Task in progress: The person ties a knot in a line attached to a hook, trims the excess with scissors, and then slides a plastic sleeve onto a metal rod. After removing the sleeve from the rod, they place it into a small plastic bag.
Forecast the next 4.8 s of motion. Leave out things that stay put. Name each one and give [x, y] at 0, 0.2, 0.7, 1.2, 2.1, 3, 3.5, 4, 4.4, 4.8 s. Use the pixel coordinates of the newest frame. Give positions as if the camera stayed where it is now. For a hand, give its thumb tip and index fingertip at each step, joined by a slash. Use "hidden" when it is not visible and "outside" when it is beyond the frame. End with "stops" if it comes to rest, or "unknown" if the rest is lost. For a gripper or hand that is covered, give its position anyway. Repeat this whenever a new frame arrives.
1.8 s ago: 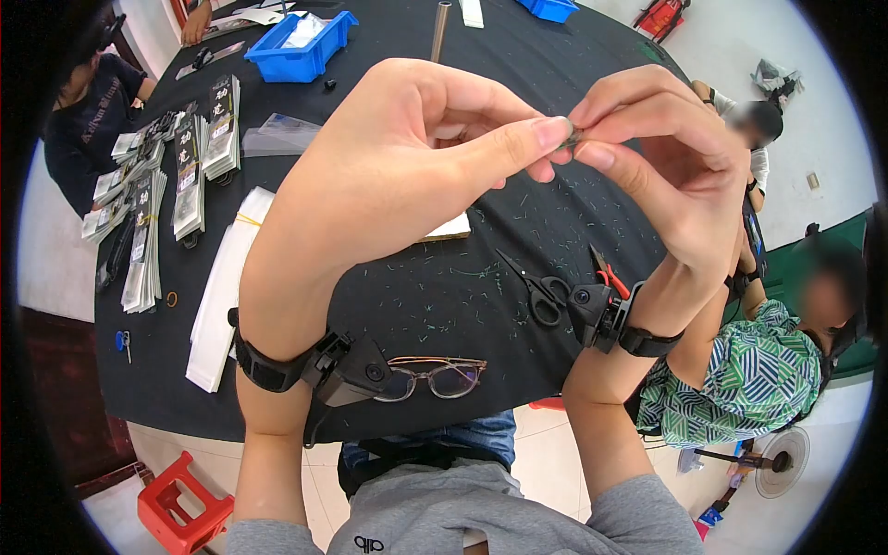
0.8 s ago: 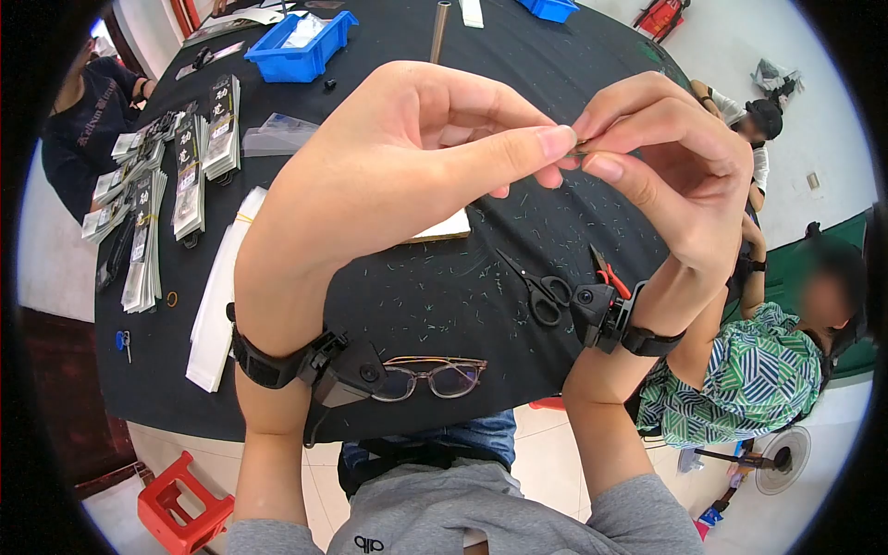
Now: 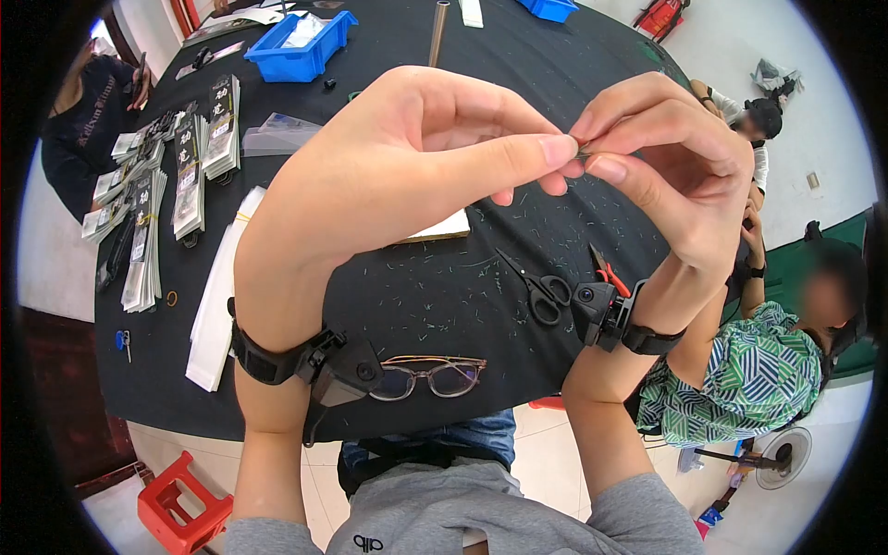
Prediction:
fishing hooks with green line: [583, 154] [582, 156] [584, 153] [585, 156] [585, 162] [647, 119] [559, 92] [537, 122] [554, 136] [577, 130]
right hand: [596, 172]/[599, 157] [594, 173]/[597, 159] [598, 172]/[592, 131] [596, 166]/[586, 140] [602, 171]/[594, 150] [661, 131]/[653, 114] [573, 100]/[571, 90] [564, 129]/[567, 112] [575, 142]/[577, 120] [597, 127]/[591, 108]

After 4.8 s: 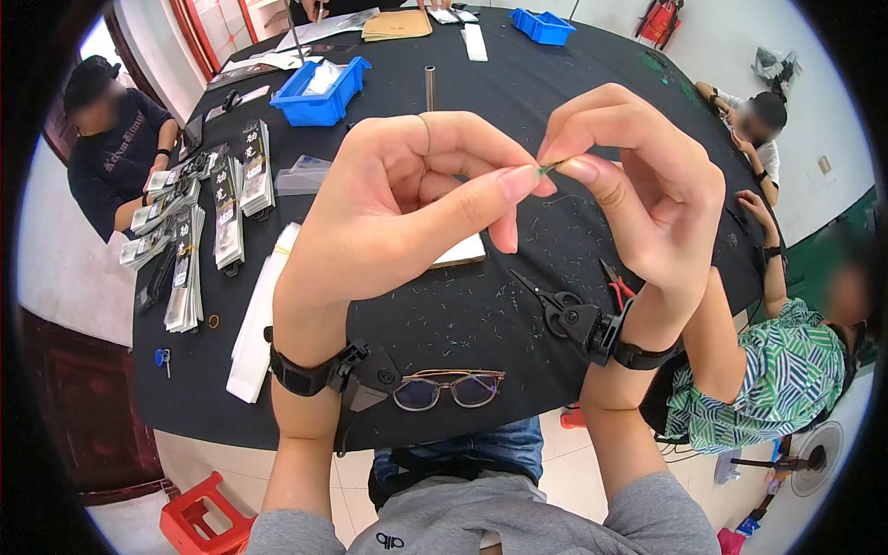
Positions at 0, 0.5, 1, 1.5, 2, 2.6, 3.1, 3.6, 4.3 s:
fishing hooks with green line: [547, 168] [569, 118] [581, 115] [567, 117] [567, 132] [561, 131] [563, 133] [564, 134] [570, 123]
left hand: [514, 174]/[530, 181] [527, 129]/[543, 128] [540, 133]/[560, 122] [531, 138]/[548, 124] [523, 159]/[538, 145] [517, 161]/[542, 140] [517, 163]/[553, 145] [502, 166]/[550, 141] [516, 157]/[560, 133]
right hand: [567, 161]/[558, 144] [588, 150]/[597, 106] [591, 150]/[608, 100] [582, 149]/[595, 119] [572, 160]/[580, 133] [581, 163]/[597, 121] [576, 158]/[588, 117] [576, 158]/[585, 127] [587, 149]/[595, 115]

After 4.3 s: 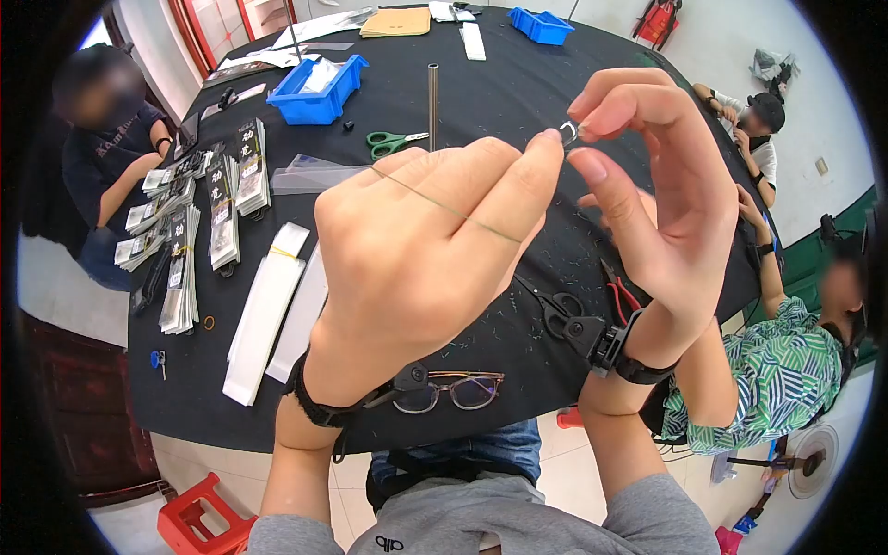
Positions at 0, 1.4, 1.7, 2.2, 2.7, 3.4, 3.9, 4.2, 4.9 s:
fishing hooks with green line: [569, 133] [575, 157] [581, 171] [582, 186] [579, 177] [572, 217] [576, 211] [574, 203] [529, 287]
left hand: [509, 170]/[557, 145] [525, 182]/[545, 173] [536, 189]/[559, 181] [546, 210]/[565, 202] [537, 200]/[561, 200] [540, 230]/[557, 228] [543, 225]/[555, 231] [545, 220]/[556, 220] [503, 294]/[509, 296]
right hand: [586, 161]/[596, 125] [613, 159]/[598, 121] [606, 159]/[592, 138] [604, 163]/[590, 136] [608, 175]/[613, 138] [597, 225]/[589, 207] [601, 217]/[597, 210] [603, 206]/[594, 198] [644, 292]/[651, 287]

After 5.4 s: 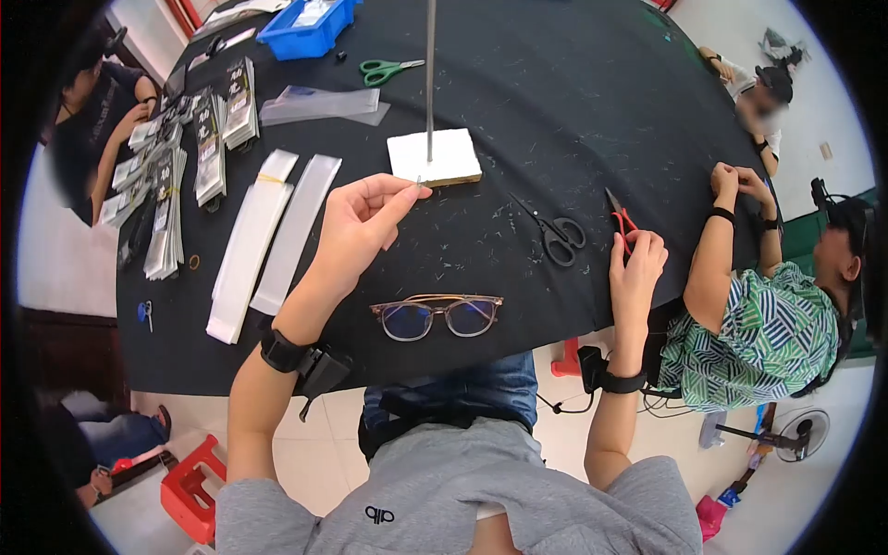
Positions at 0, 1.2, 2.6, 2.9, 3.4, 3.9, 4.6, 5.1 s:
fishing hooks with green line: [419, 182] [411, 177] [404, 181] [392, 170] [406, 175] [423, 188] [425, 191] [418, 183]
red-handled pliers: [623, 223] [474, 175] [451, 191] [454, 181] [442, 213] stops
black scissors: [552, 230] [552, 230] [552, 230] [552, 230] [552, 230] [545, 228] [499, 194] [484, 175]
left hand: [414, 193]/[421, 195] [404, 188]/[415, 187] [404, 194]/[411, 198] [388, 183]/[394, 186] [397, 184]/[407, 187] [411, 196]/[421, 199] [415, 200]/[424, 203] [409, 194]/[418, 195]
right hand: [620, 238]/[633, 238] [463, 216]/[479, 215] [457, 221]/[475, 219] [464, 210]/[478, 207] [459, 231]/[469, 218] [557, 243]/[567, 228] [508, 213]/[522, 186] [460, 207]/[493, 173]

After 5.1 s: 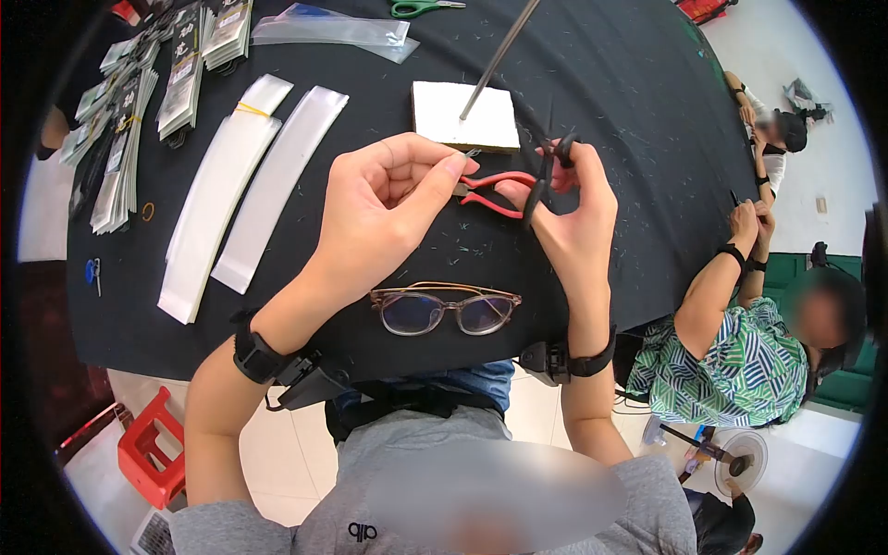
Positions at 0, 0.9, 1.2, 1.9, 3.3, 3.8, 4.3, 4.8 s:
fishing hooks with green line: [470, 153] [471, 167] [473, 167] [476, 164] [474, 164] [477, 172] [475, 170] [470, 162]
black scissors: [545, 160] [503, 187] [502, 189] [515, 181] [532, 183] [506, 185] [507, 188] [618, 229]
left hand: [457, 166]/[464, 168] [462, 182]/[470, 180] [461, 185]/[470, 181] [461, 186]/[469, 180] [458, 184]/[467, 178] [467, 189]/[475, 180] [463, 187]/[471, 181] [456, 176]/[464, 172]
right hand: [501, 189]/[548, 157] [477, 220]/[515, 185] [478, 218]/[511, 193] [471, 224]/[518, 178] [483, 209]/[533, 192] [467, 223]/[516, 189] [471, 218]/[517, 193] [584, 251]/[652, 215]

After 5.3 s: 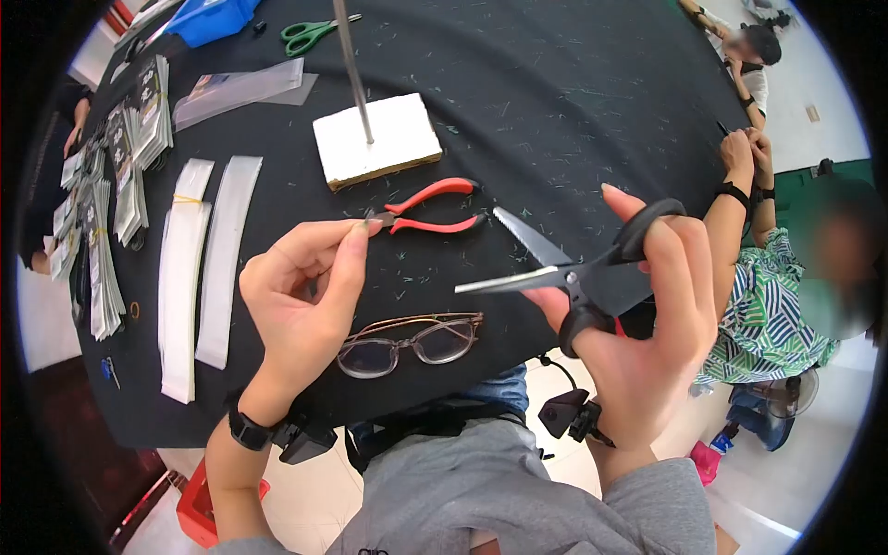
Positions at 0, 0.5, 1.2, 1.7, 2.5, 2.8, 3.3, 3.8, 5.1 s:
fishing hooks with green line: [369, 216] [388, 234] [387, 248] [386, 235] [388, 236] [390, 239] [383, 249] [389, 268] [417, 294]
black scissors: [576, 276] [456, 252] [428, 258] [464, 251] [502, 261] [533, 317] [441, 270] [444, 283] [541, 250]
left hand: [355, 236]/[364, 225] [370, 257]/[385, 244] [376, 268]/[384, 250] [371, 258]/[388, 251] [365, 249]/[388, 247] [371, 261]/[389, 254] [364, 269]/[379, 259] [374, 285]/[388, 272] [394, 296]/[407, 310]
right hand: [548, 300]/[623, 222] [441, 286]/[494, 240] [426, 283]/[479, 253] [451, 262]/[498, 251] [491, 282]/[544, 235] [516, 322]/[571, 246] [461, 289]/[493, 256] [472, 302]/[499, 280] [455, 295]/[451, 269]

